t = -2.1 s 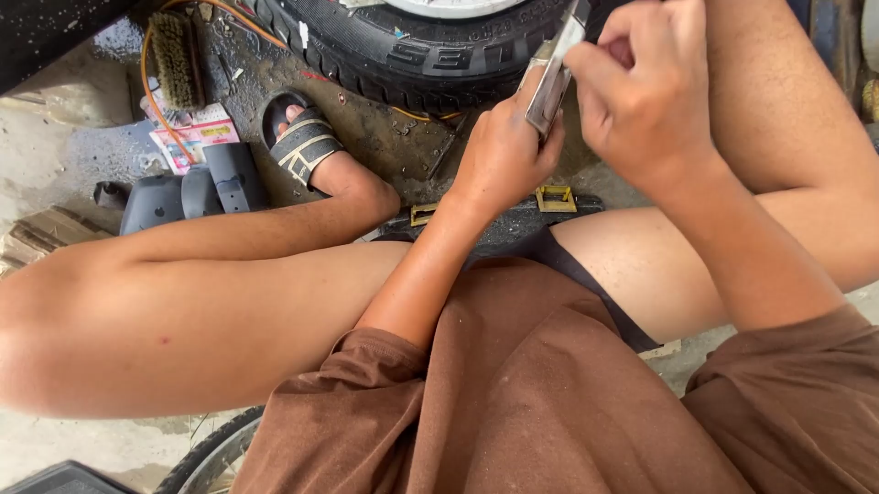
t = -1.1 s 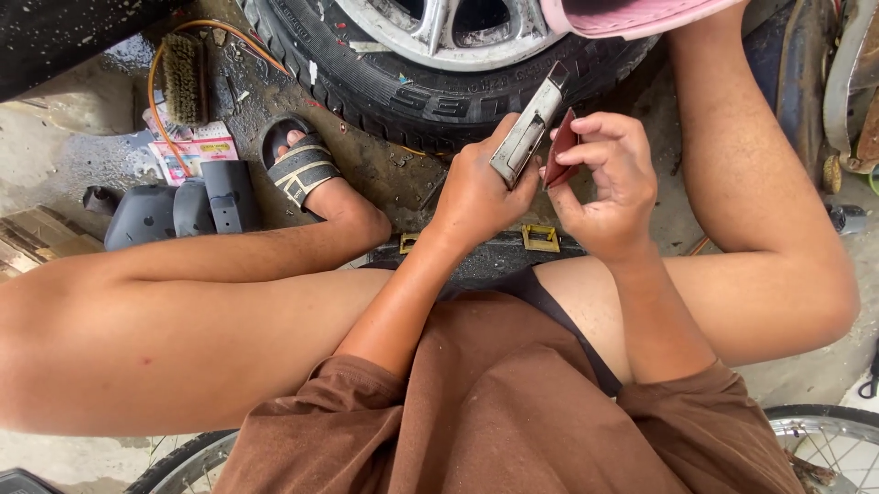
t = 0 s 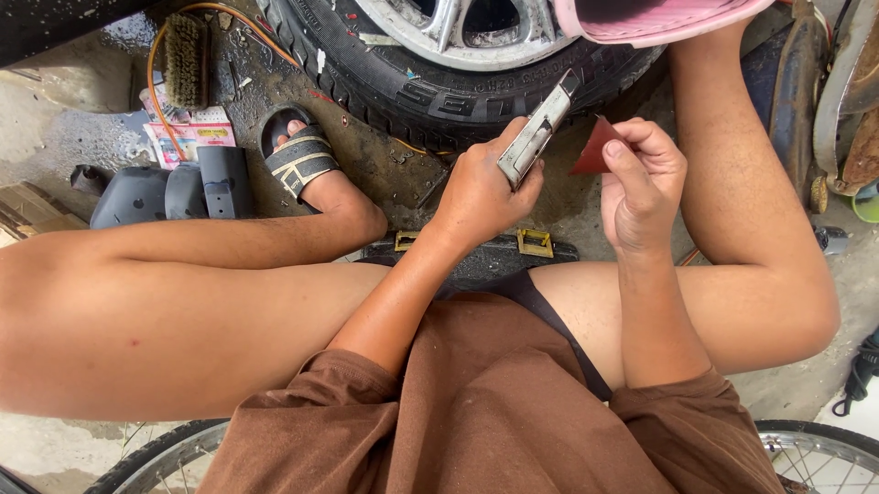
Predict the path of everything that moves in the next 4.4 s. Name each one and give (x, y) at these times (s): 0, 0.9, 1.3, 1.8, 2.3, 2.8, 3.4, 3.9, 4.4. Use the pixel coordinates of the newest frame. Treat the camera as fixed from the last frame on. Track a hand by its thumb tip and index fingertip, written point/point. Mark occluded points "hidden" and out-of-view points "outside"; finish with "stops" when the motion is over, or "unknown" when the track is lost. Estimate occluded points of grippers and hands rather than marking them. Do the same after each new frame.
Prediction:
silver and black Suzuki cover: (538, 129) (520, 115) (524, 113) (524, 114) (529, 119) (528, 121) (528, 120) (532, 120) (524, 121)
folded reddish-brown sandpaper: (597, 148) (541, 151) (539, 132) (532, 137) (548, 155) (541, 164) (552, 150) (552, 145) (564, 147)
left hand: (533, 164)/(537, 136) (531, 147)/(527, 130) (535, 139)/(526, 140) (531, 147)/(526, 152) (537, 158)/(542, 131) (540, 158)/(539, 141) (542, 153)/(545, 122) (535, 154)/(540, 124) (526, 155)/(533, 103)
right hand: (611, 141)/(613, 139) (529, 160)/(535, 116) (547, 141)/(536, 102) (538, 148)/(529, 115) (546, 151)/(536, 127) (537, 159)/(523, 144) (544, 144)/(535, 130) (570, 146)/(548, 136) (552, 153)/(554, 135)

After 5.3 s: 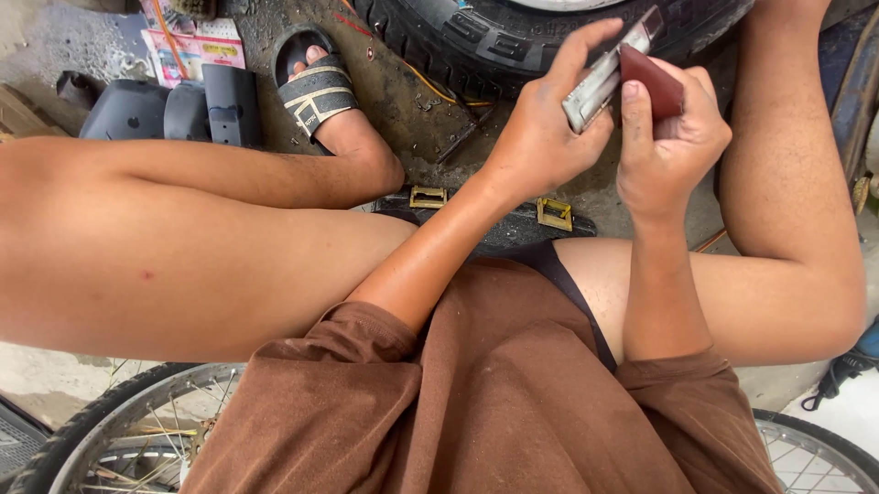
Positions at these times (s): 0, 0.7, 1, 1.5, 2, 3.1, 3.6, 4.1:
silver and black Suzuki cover: (608, 71) (614, 86) (613, 90) (621, 81) (610, 74) (604, 82) (617, 95) (611, 84)
folded reddish-brown sandpaper: (650, 84) (656, 83) (661, 71) (707, 77) (664, 97) (630, 130) (629, 117) (660, 123)
left hand: (604, 111)/(617, 23) (607, 128)/(624, 62) (609, 126)/(627, 60) (611, 122)/(630, 73) (604, 112)/(628, 65) (595, 123)/(618, 64) (613, 123)/(641, 73) (607, 117)/(625, 65)
right hand: (635, 77)/(639, 57) (645, 74)/(649, 53) (649, 65)/(657, 44) (705, 78)/(702, 65) (663, 104)/(673, 67) (612, 152)/(627, 124) (636, 135)/(651, 110) (692, 127)/(662, 95)

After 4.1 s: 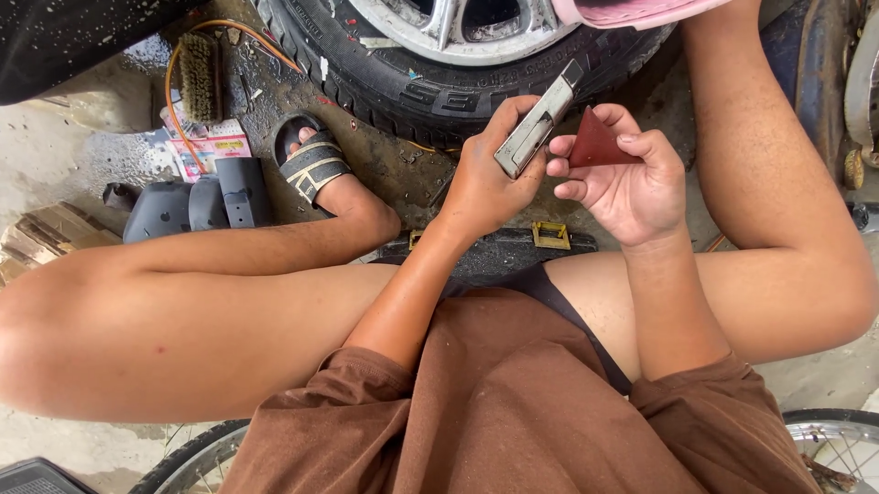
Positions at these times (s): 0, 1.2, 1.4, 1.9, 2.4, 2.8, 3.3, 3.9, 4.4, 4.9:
silver and black Suzuki cover: (538, 119) (548, 122) (548, 125) (559, 128) (564, 131) (561, 128) (547, 120) (546, 120) (556, 132) (556, 131)
folded reddish-brown sandpaper: (597, 143) (581, 175) (580, 177) (590, 172) (600, 179) (585, 170) (612, 174) (586, 161) hidden hidden
left hand: (543, 147)/(545, 103) (559, 160)/(555, 123) (562, 163)/(560, 114) (570, 164)/(564, 126) (573, 169)/(569, 129) (575, 161)/(569, 127) (550, 152)/(549, 110) (551, 151)/(555, 115) (566, 154)/(566, 130) (554, 159)/(559, 117)
right hand: (626, 142)/(593, 118) (564, 149)/(555, 130) (559, 150)/(555, 132) (577, 144)/(568, 128) (580, 157)/(566, 144) (582, 140)/(571, 125) (600, 149)/(585, 139) (572, 130)/(557, 117) (577, 142)/(570, 123) (570, 185)/(568, 172)

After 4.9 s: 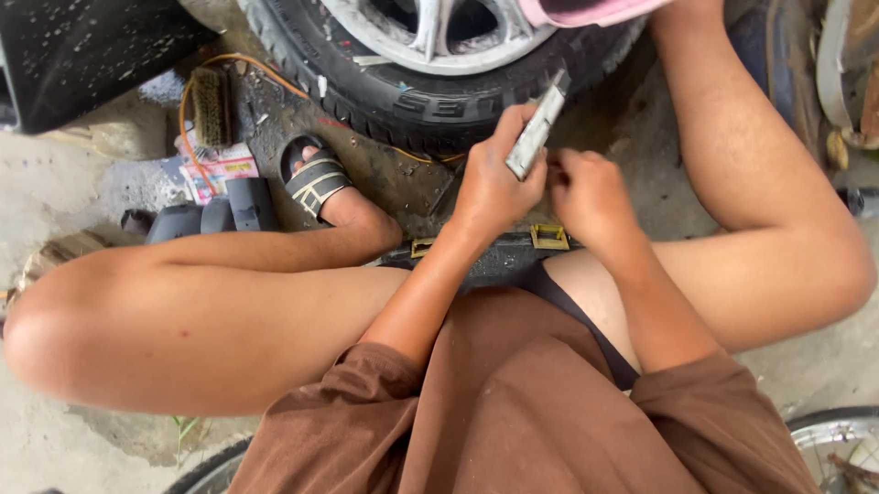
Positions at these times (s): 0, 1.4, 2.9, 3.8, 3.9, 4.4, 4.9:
folded reddish-brown sandpaper: hidden (567, 160) hidden (580, 151) (579, 148) (583, 143) (585, 138)
right hand: (561, 181)/(557, 169) (551, 136)/(537, 128) (562, 181)/(558, 182) (562, 126)/(549, 118) (560, 125)/(548, 120) stops

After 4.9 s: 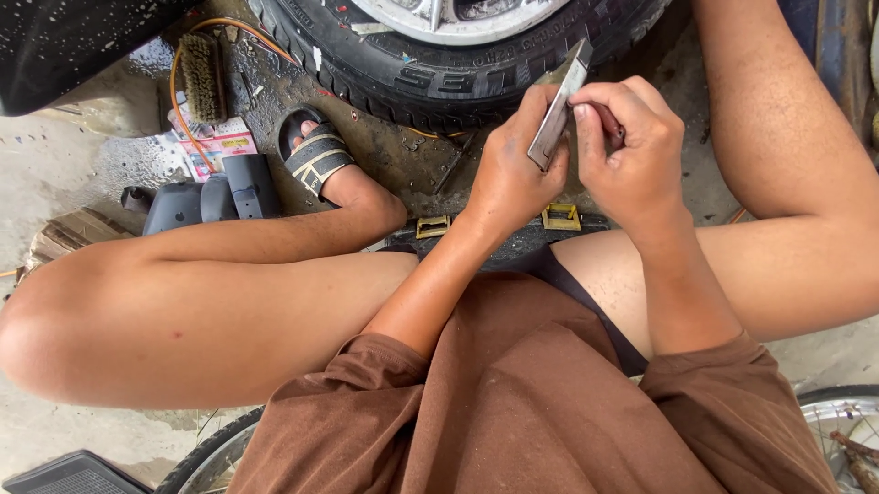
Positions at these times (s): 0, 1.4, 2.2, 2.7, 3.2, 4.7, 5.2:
silver and black Suzuki cover: (559, 106) (434, 63) (479, 47) (479, 63) (498, 73) (486, 44) (493, 58)
folded reddish-brown sandpaper: (608, 123) hidden (507, 16) outside outside (455, 74) (505, 59)
left hand: (562, 137)/(567, 100) (451, 86)/(442, 59) (492, 75)/(466, 17) (495, 77)/(476, 30) (419, 58)/(460, 53) (409, 46)/(464, 12) (439, 51)/(468, 17)
right hand: (586, 102)/(572, 102) outside (511, 24)/(497, 58) (492, 28)/(496, 38) outside (464, 73)/(455, 86) (505, 57)/(497, 45)

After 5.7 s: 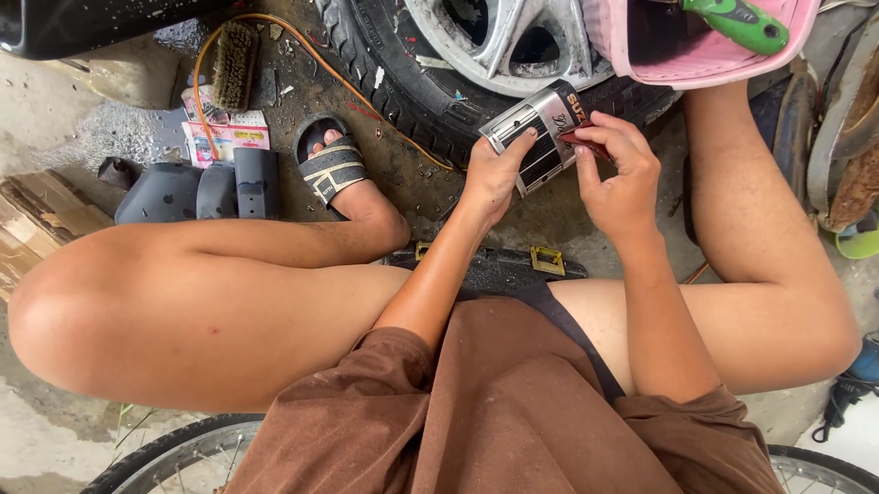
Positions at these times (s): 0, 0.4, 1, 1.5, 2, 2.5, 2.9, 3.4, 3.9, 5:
silver and black Suzuki cover: (538, 134) (546, 132) (549, 132) (534, 142) (523, 163) stops
folded reddish-brown sandpaper: (584, 140) (595, 138) (639, 122) (596, 143) (572, 169) (560, 161) (576, 163) (573, 170) (573, 156) (560, 155)
left hand: (535, 127)/(528, 116) (548, 122)/(535, 111) (551, 123)/(541, 100) (532, 123)/(527, 93) (532, 167)/(522, 119) (529, 181)/(535, 110) (527, 182)/(535, 114) stops
right hand: (583, 146)/(577, 136) (595, 145)/(592, 134) (643, 123)/(647, 107) (586, 146)/(591, 128) (583, 167)/(570, 159) (569, 174)/(561, 161) (584, 174)/(580, 164) (585, 162)/(572, 148) (563, 156)/(581, 135) (548, 170)/(557, 164)

